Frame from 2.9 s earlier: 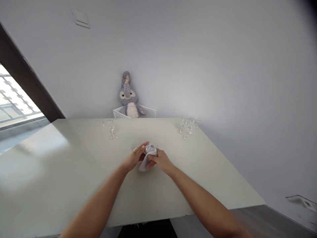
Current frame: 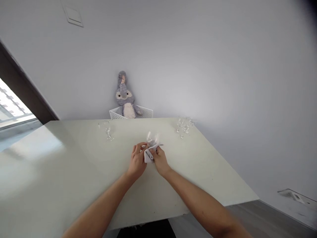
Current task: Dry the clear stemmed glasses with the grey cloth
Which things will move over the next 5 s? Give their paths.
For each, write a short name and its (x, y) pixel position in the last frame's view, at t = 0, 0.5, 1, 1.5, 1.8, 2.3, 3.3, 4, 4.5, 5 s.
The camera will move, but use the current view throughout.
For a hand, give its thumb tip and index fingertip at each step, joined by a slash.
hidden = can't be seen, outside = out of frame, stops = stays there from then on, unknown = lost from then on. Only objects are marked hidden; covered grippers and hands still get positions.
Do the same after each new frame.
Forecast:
grey cloth: (150, 153) (153, 146) (144, 163) (144, 173) (144, 173) (144, 173) (144, 173) (137, 171) (151, 147) (142, 164)
clear stemmed glass: (153, 141) (140, 144) (129, 140) (157, 148) (208, 130) (196, 130) (190, 131) stops
clear stemmed glass: (106, 130) (106, 130) (106, 130) (106, 130) (106, 130) (106, 130) (104, 131) (130, 140) (128, 139) (138, 144)
left hand: (147, 152)/(150, 145) (142, 146)/(139, 141) (134, 142)/(127, 135) (155, 162)/(151, 145) (151, 157)/(150, 146) (150, 157)/(151, 148) (99, 135)/(105, 134) (129, 138)/(128, 136) (130, 141)/(125, 135) (142, 149)/(138, 138)
right hand: (150, 149)/(148, 148) (155, 147)/(153, 149) (144, 158)/(148, 160) (157, 145)/(156, 144) (194, 133)/(193, 134) (192, 136)/(192, 138) (192, 145)/(191, 143) (132, 170)/(139, 165) (159, 140)/(158, 147) (140, 158)/(138, 150)

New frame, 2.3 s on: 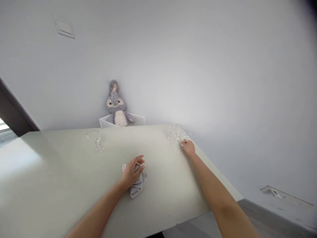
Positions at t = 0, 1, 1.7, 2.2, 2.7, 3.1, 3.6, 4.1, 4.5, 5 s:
grey cloth: (138, 184) (138, 184) (128, 183) (143, 157) (133, 175) (136, 171) (138, 168) (137, 168) (139, 168) (139, 166)
clear stemmed glass: (95, 140) (93, 141) (122, 150) (119, 149) (130, 155) (128, 158) (132, 157) (132, 157) (132, 157) (134, 154)
left hand: (142, 167)/(144, 157) (87, 146)/(95, 145) (121, 148)/(119, 145) (121, 151)/(116, 145) (135, 159)/(130, 148) (133, 159)/(134, 149) stops
right hand: (183, 142)/(183, 145) (183, 151)/(183, 149) (124, 182)/(131, 176) (151, 149)/(150, 156) (131, 169)/(130, 160) (139, 156)/(136, 163) (142, 153)/(140, 158) stops

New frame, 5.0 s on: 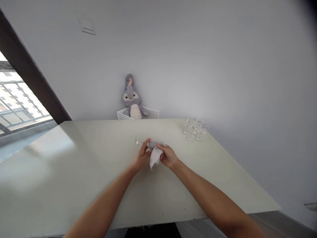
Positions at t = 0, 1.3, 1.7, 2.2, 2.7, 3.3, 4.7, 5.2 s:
grey cloth: (155, 155) (163, 139) (152, 147) (156, 146) (157, 151) (162, 140) (151, 168) (151, 165)
clear stemmed glass: (150, 143) (145, 139) (155, 140) (154, 141) (156, 139) (139, 142) (197, 134) (204, 134)
left hand: (150, 149)/(150, 141) (139, 145)/(141, 145) (147, 154)/(146, 157) (149, 149)/(149, 140) (153, 150)/(155, 145) (139, 140)/(137, 141) (153, 153)/(153, 143) (150, 151)/(153, 147)
right hand: (156, 145)/(154, 148) (163, 143)/(160, 138) (154, 150)/(151, 147) (160, 142)/(155, 143) (154, 149)/(152, 147) (161, 142)/(160, 146) (188, 139)/(188, 141) (198, 142)/(198, 145)

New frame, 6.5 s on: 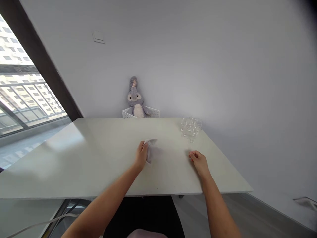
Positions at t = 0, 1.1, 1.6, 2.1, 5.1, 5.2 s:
grey cloth: (150, 150) (158, 127) (110, 143) (141, 164) (153, 171) (153, 171)
left hand: (147, 147)/(149, 148) (142, 184)/(146, 182) unknown
right hand: (191, 154)/(190, 156) (150, 134)/(154, 129) (106, 157)/(107, 146) (150, 188)/(140, 176) (148, 123)/(146, 124) (148, 124)/(147, 124)

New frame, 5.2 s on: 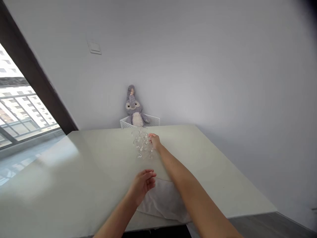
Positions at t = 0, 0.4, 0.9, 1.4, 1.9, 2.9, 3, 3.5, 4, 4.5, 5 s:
grey cloth: (162, 200) (162, 200) (162, 200) (161, 200) (151, 154) (188, 148) (180, 151) (163, 161) (158, 166) (160, 162) (161, 163)
clear stemmed glass: (146, 138) (143, 138) (132, 141) (128, 142) stops
clear stemmed glass: (150, 150) (148, 149) (130, 151) (119, 151) (119, 151) (119, 151) (117, 150) (133, 150) (150, 150) (152, 152) (152, 153)
left hand: (153, 173)/(154, 171) (150, 156)/(150, 154) (134, 157)/(134, 153) (116, 165)/(113, 163) (119, 166)/(116, 162) (113, 160)/(114, 159) (113, 156)/(117, 155) (127, 150)/(130, 151) (150, 150)/(147, 145) (153, 157)/(152, 148) (153, 155)/(153, 147)
right hand: (148, 135)/(147, 134) (143, 139)/(143, 140) (131, 142)/(130, 141) (151, 180)/(144, 178) (148, 156)/(145, 150) (185, 149)/(185, 146) (176, 153)/(177, 148) (163, 150)/(162, 155) (153, 158)/(150, 152) (157, 155)/(153, 155) (158, 156)/(154, 156)

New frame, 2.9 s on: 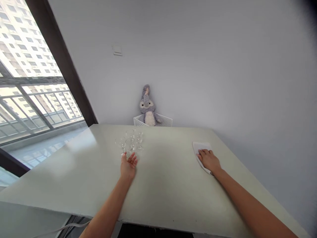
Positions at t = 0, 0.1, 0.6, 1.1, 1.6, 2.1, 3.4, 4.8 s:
grey cloth: (202, 153) (193, 155) (175, 163) (169, 168) (172, 164) (173, 165) (170, 165) (171, 154)
clear stemmed glass: (132, 145) (130, 146) (145, 147) (161, 150) (164, 152) (163, 153) (166, 153) (168, 148)
left hand: (126, 154)/(127, 153) (126, 151)/(129, 151) (139, 147)/(142, 148) (161, 150)/(159, 145) (164, 157)/(164, 148) (164, 156)/(164, 147) (162, 155)/(163, 149) unknown
right hand: (198, 155)/(199, 151) (188, 157)/(189, 152) (175, 152)/(173, 157) (163, 159)/(161, 152) (169, 156)/(164, 155) (169, 157)/(165, 157) (168, 158)/(167, 160) (168, 154)/(166, 151)

